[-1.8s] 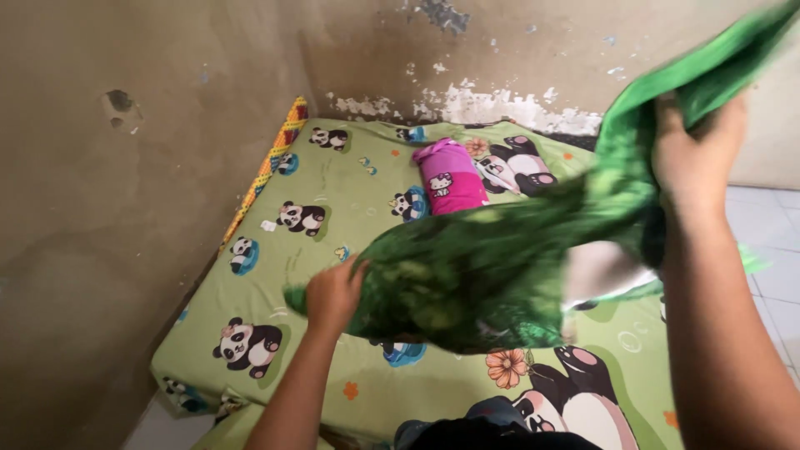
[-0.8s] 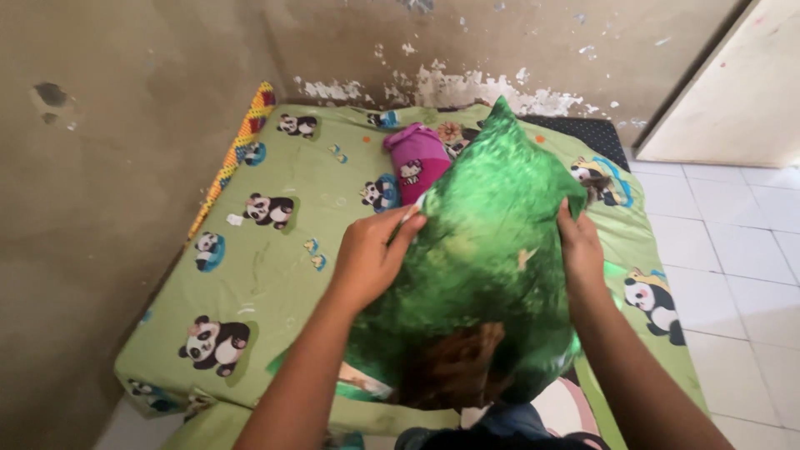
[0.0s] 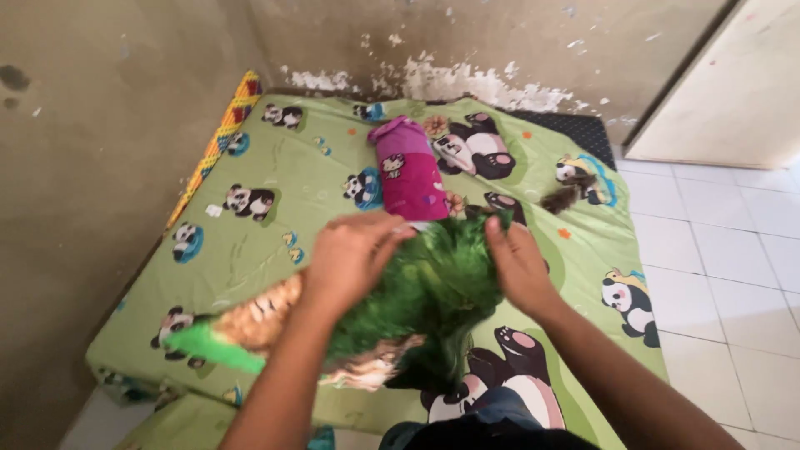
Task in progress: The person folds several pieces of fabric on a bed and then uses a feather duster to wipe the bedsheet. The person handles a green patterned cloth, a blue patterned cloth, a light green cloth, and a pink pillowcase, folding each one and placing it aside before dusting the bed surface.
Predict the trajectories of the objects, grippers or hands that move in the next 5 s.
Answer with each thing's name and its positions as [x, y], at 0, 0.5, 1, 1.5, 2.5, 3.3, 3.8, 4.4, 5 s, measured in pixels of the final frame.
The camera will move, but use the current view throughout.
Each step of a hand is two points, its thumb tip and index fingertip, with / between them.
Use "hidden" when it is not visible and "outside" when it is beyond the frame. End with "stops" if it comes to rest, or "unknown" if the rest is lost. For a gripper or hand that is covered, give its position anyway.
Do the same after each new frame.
green lion-print pillow: [394, 300] [447, 279] [473, 256] [432, 241] [361, 312] [352, 291] [282, 317] [224, 371] outside
left hand: [406, 232]/[399, 223] [358, 297]/[347, 257] [330, 262]/[323, 242] [282, 181]/[288, 192] [348, 138]/[350, 129] [285, 181]/[281, 197] [21, 230]/[64, 261] outside/[16, 346] outside
right hand: [494, 203]/[495, 227] [475, 156]/[475, 185] [615, 118]/[584, 137] [646, 126]/[613, 145] [439, 241]/[444, 237] [401, 215]/[395, 191] [369, 218]/[375, 222] [351, 313]/[344, 284] [148, 283]/[96, 278]

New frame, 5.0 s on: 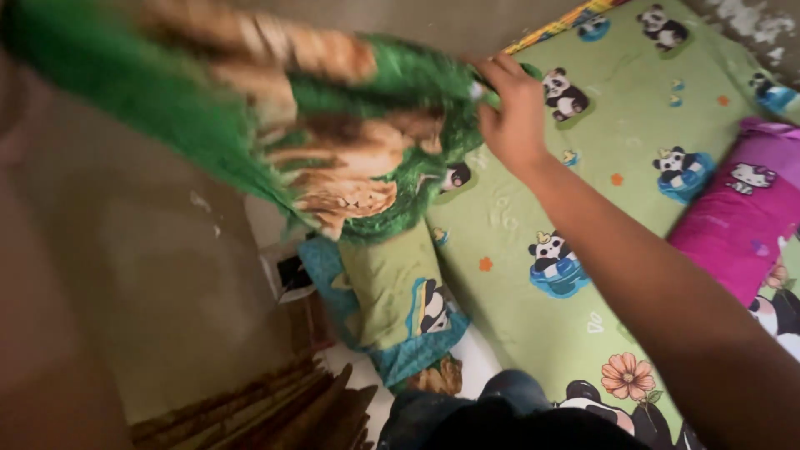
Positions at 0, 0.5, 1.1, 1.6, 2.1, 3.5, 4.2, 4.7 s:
green lion-print pillow: [319, 125] [396, 162] stops
pink Hello Kitty bolster pillow: [740, 212] [740, 212] [740, 212] [740, 212] [758, 229] outside outside [684, 152]
left hand: [27, 23]/[74, 17] [279, 255]/[265, 271] [548, 190]/[544, 181] [607, 242]/[605, 230] [574, 251]/[571, 247] [746, 148]/[769, 135] outside outside
right hand: [490, 105]/[474, 70] [463, 248]/[457, 246] [654, 293]/[641, 289] [633, 300]/[625, 297] [654, 317]/[637, 316] [787, 282]/[772, 295] outside [576, 285]/[653, 271]

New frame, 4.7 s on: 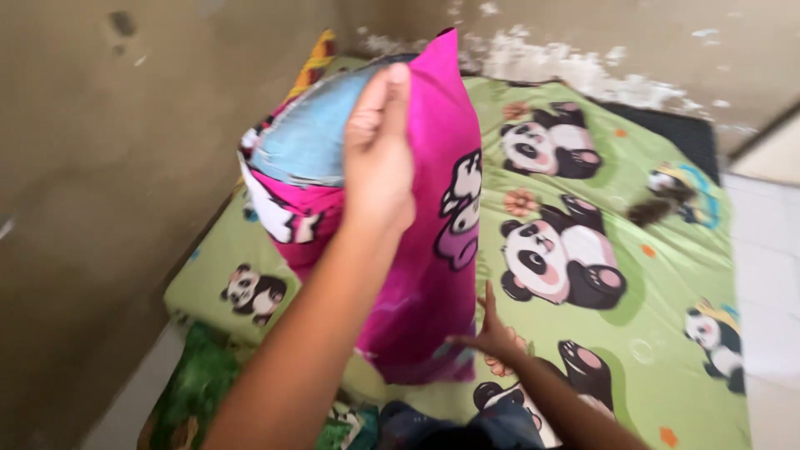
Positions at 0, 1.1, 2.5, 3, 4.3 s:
pink Hello Kitty bolster pillow: [406, 219] [156, 438] hidden hidden hidden
brown feather duster: [660, 204] [660, 204] [660, 204] [660, 204] [546, 256]
right hand: [445, 340]/[483, 273] outside [676, 260]/[666, 259] [611, 265]/[622, 257] [574, 279]/[577, 270]

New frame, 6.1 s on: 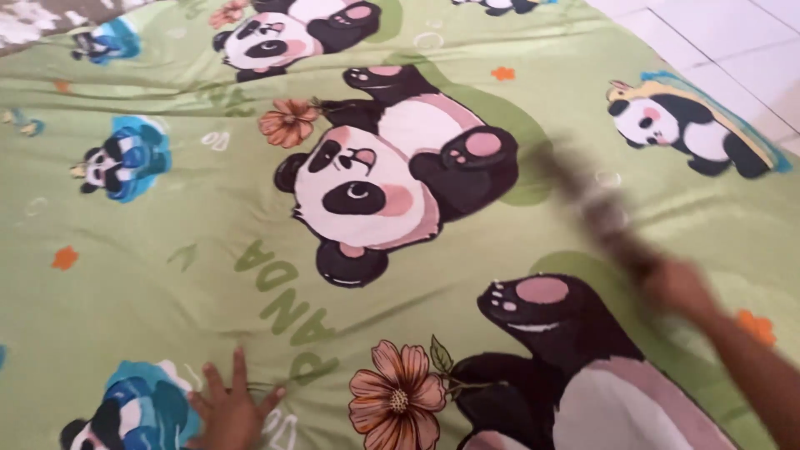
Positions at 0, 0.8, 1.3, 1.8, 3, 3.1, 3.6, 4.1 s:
brown feather duster: [598, 210] [568, 310] [551, 278] [629, 243] [744, 202] [554, 267] [498, 282] [423, 347]
left hand: [285, 397]/[236, 358] [451, 299]/[437, 266] [471, 320]/[439, 268] [479, 324]/[441, 264] [483, 318]/[442, 259] [485, 316]/[444, 260] [476, 327]/[439, 281] [292, 429]/[239, 383]
right hand: [634, 286]/[639, 282] [720, 367]/[721, 366] [653, 316]/[640, 289] [718, 310]/[715, 289] [748, 293]/[744, 282] [688, 312]/[678, 297] [634, 311]/[633, 310] [543, 359]/[525, 343]

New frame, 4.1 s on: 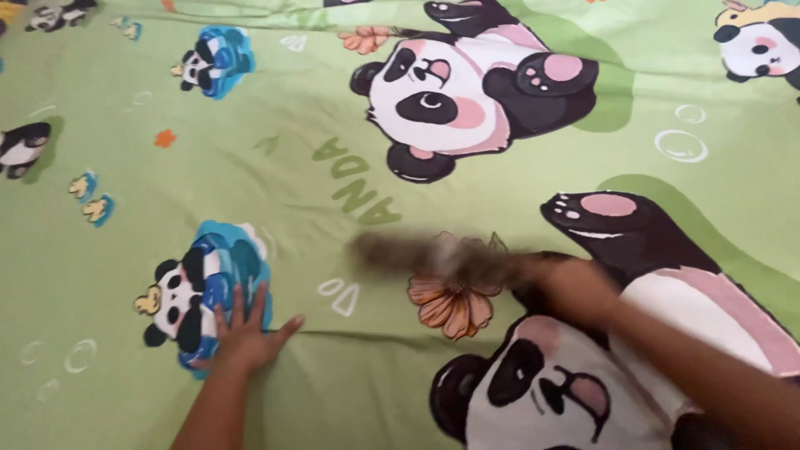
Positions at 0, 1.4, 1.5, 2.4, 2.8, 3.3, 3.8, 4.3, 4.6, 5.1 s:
brown feather duster: [440, 260] outside outside outside outside [666, 214] [578, 188] [779, 89] [584, 146] outside
left hand: [317, 308]/[276, 267] [466, 297]/[442, 203] [466, 296]/[442, 203] [476, 283]/[445, 194] [509, 285]/[478, 194] [529, 308]/[515, 206] [527, 301]/[524, 222] [529, 206]/[516, 168] [527, 201]/[516, 165] [518, 202]/[511, 170]
right hand: [556, 286]/[540, 272] outside [747, 312]/[746, 305] outside outside [781, 305]/[772, 285] [729, 202]/[716, 196] [784, 166]/[791, 150] [688, 201]/[677, 187] outside

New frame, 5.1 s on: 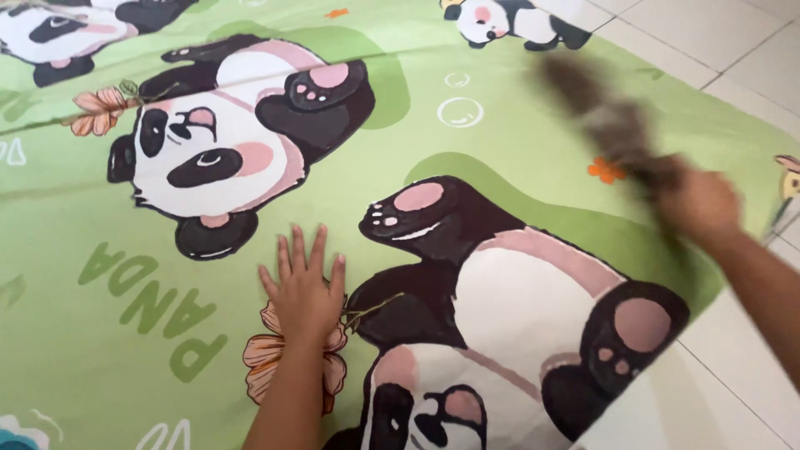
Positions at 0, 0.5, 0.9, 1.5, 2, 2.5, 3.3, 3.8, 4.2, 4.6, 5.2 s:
brown feather duster: [606, 122] [758, 136] [654, 126] [613, 172] [522, 203] [466, 138] outside outside outside outside outside
left hand: [340, 258]/[321, 226] [346, 255]/[329, 223] [350, 256]/[335, 223] [407, 250]/[385, 209] [467, 265]/[452, 219] [155, 405]/[108, 376] outside outside outside outside outside
right hand: [650, 184]/[654, 177] [747, 206]/[754, 205] [657, 191]/[658, 176] [741, 231]/[753, 219] [644, 246]/[626, 227] [506, 193]/[518, 187] [239, 434]/[236, 419] outside outside outside outside

